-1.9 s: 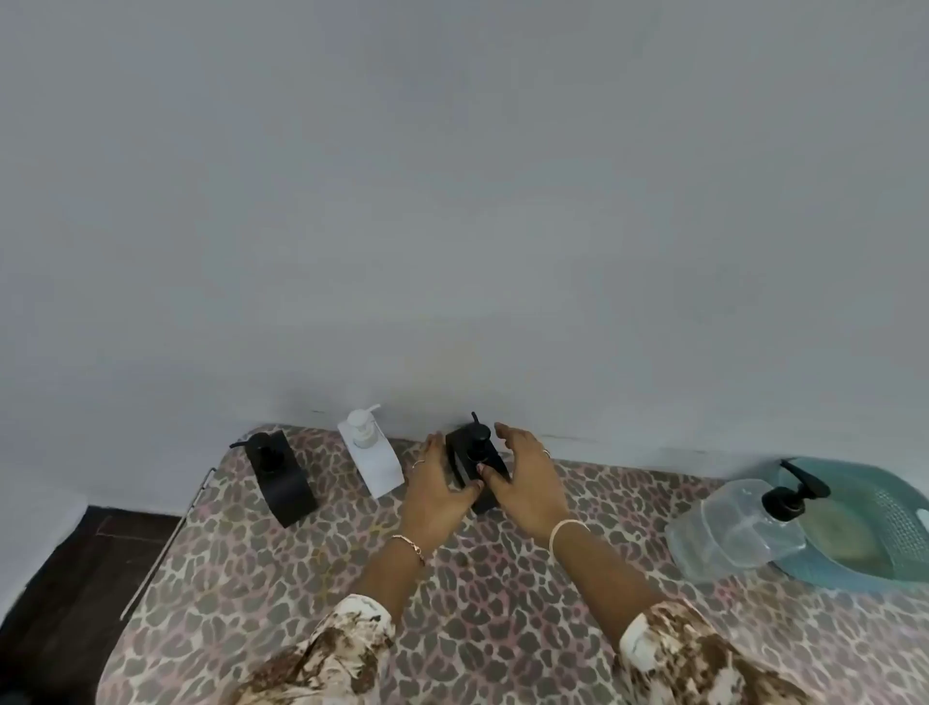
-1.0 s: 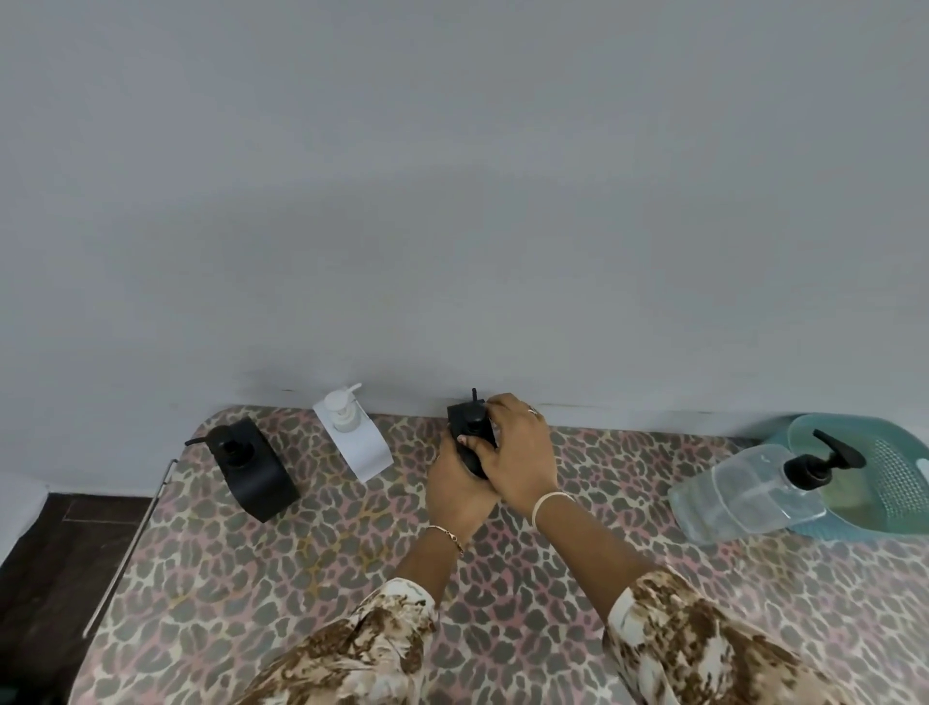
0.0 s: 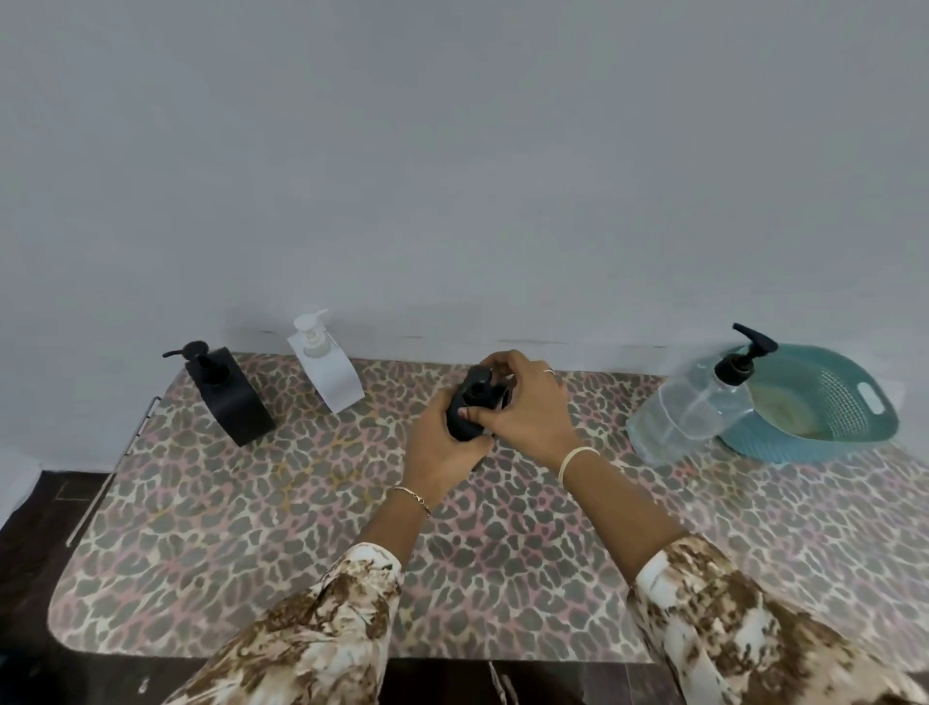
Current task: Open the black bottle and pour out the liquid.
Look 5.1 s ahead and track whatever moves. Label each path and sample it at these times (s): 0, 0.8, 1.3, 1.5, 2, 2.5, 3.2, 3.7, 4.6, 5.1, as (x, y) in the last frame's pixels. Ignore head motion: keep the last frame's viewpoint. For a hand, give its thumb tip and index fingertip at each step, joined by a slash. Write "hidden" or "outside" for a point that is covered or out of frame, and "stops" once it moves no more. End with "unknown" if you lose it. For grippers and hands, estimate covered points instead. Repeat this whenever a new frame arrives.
black square bottle with clear window: (472, 411) (487, 459) (512, 507) (514, 507) (513, 498) (521, 488) (519, 487) (521, 496) (528, 492) (528, 492)
black pump head with black stem: (480, 384) (503, 415) (535, 445) (531, 447) (532, 446) (626, 438) (619, 507) (613, 510) (622, 520) (622, 520)
left hand: (494, 431)/(480, 391) (504, 460)/(485, 434) (528, 504)/(509, 474) (528, 506)/(509, 475) (530, 502)/(505, 463) (527, 495)/(502, 461) (528, 499)/(500, 470) (543, 498)/(489, 446) (749, 444)/(712, 364) (738, 434)/(700, 357)
right hand: (466, 411)/(480, 366) (469, 432)/(488, 395) (518, 459)/(533, 423) (519, 470)/(537, 433) (501, 462)/(530, 422) (599, 433)/(612, 419) (606, 513)/(622, 499) (593, 511)/(626, 484) (711, 365)/(738, 363) (713, 377)/(723, 358)

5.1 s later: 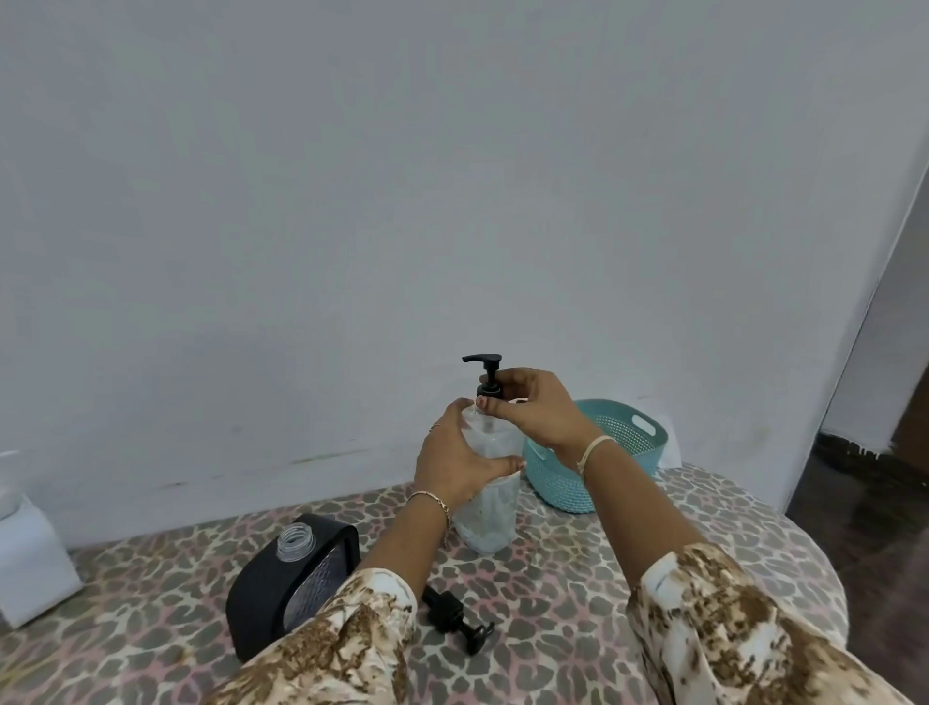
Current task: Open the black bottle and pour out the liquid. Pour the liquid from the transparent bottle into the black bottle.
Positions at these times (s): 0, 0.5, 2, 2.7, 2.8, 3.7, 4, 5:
tall transparent bottle: (489, 480) (487, 480) (488, 477) (455, 501) (450, 503) (461, 503) (462, 502) (447, 487)
black pump head with long white tube: (489, 379) (492, 380) (511, 341) (629, 259) (656, 259) (597, 538) (575, 550) (595, 527)
left hand: (526, 458)/(473, 404) (525, 461)/(472, 400) (529, 467)/(469, 396) (494, 481)/(432, 418) (488, 483)/(427, 424) (499, 484)/(420, 402) (499, 484)/(423, 402) (489, 465)/(423, 405)
right hand: (475, 404)/(480, 389) (473, 395)/(496, 377) (491, 353)/(498, 347) (596, 258)/(603, 254) (625, 256)/(632, 252) (565, 528)/(589, 525) (549, 545)/(582, 526) (434, 477)/(463, 449)

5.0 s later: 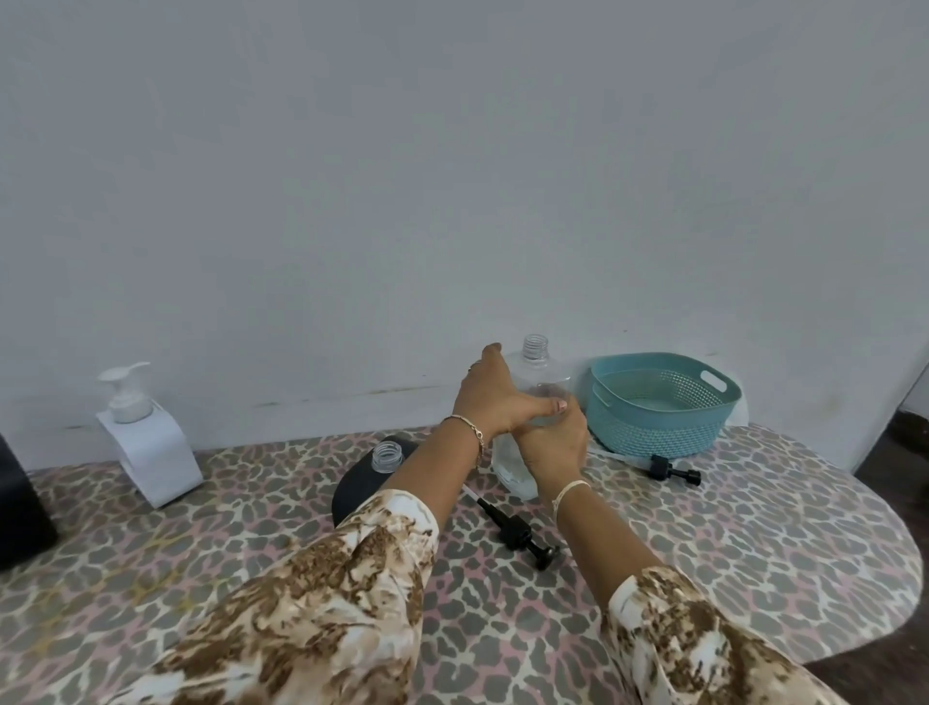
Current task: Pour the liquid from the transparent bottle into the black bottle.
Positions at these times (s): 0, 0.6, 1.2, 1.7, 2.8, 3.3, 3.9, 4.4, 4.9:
black square bottle with clear window: (370, 481) (370, 481) (384, 503) stops
tall transparent bottle: (533, 417) (506, 410) (509, 447) (499, 461) stops
left hand: (565, 404)/(498, 345) (418, 432)/(365, 379) (419, 526)/(363, 462) (410, 519)/(368, 489) stops
right hand: (506, 413)/(534, 389) (472, 403)/(506, 377) (491, 462)/(484, 395) (492, 474)/(466, 409) (495, 461)/(457, 409) (493, 459)/(458, 412) (494, 454)/(459, 416) stops

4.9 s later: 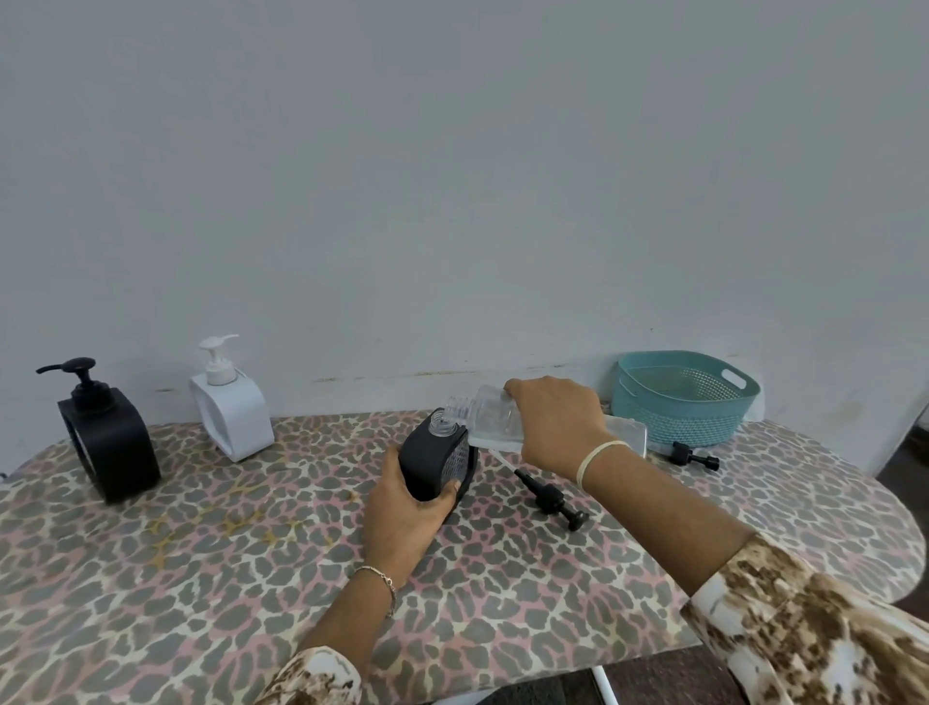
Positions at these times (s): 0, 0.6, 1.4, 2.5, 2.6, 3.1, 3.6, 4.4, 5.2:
left hand: (461, 482)/(426, 449) (462, 482)/(426, 448) (461, 484)/(425, 448) (462, 487)/(426, 448) (462, 487)/(426, 448) (460, 492)/(429, 451) (461, 509)/(432, 458) stops

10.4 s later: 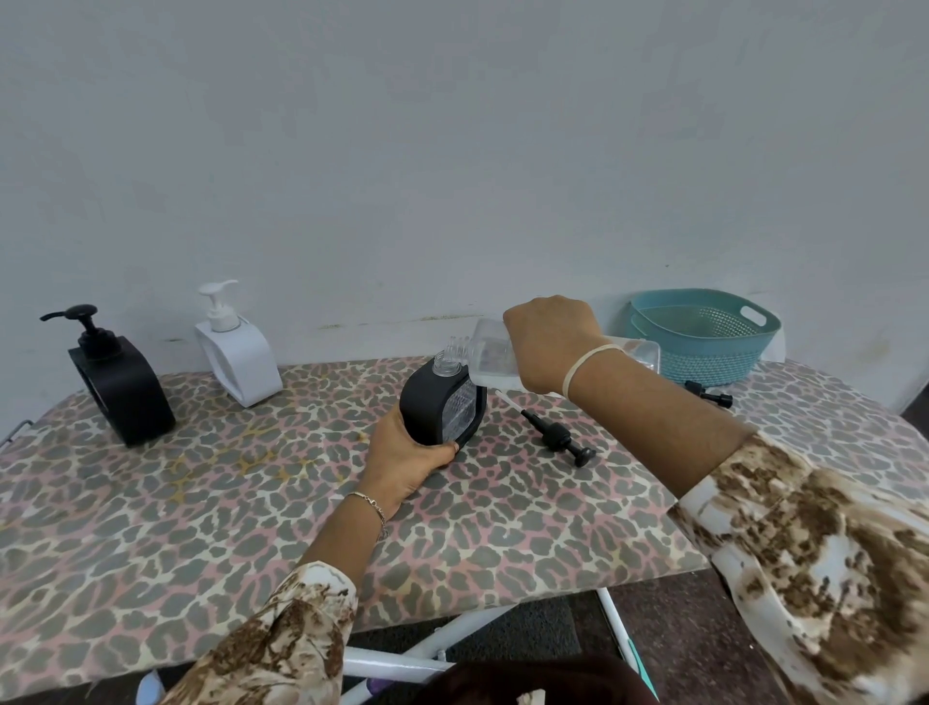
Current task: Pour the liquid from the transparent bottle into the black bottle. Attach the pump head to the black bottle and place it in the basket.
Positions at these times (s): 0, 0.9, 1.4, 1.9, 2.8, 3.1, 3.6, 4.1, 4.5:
tall transparent bottle: (553, 356) (553, 355) (553, 355) (553, 355) (561, 374) (590, 350) (595, 363) stops
left hand: (460, 450)/(434, 402) (460, 452)/(433, 405) (460, 451)/(434, 401) (457, 451)/(433, 403) (460, 450)/(433, 397) (457, 451)/(433, 402) (452, 450)/(426, 403) (456, 445)/(421, 401) (453, 435)/(409, 402)
right hand: (535, 341)/(521, 340) (536, 342)/(522, 338) (534, 342)/(521, 340) (535, 341)/(522, 339) (533, 381)/(541, 336) (556, 346)/(589, 312) (563, 353)/(607, 330) (563, 421)/(630, 397) (563, 452)/(581, 444)

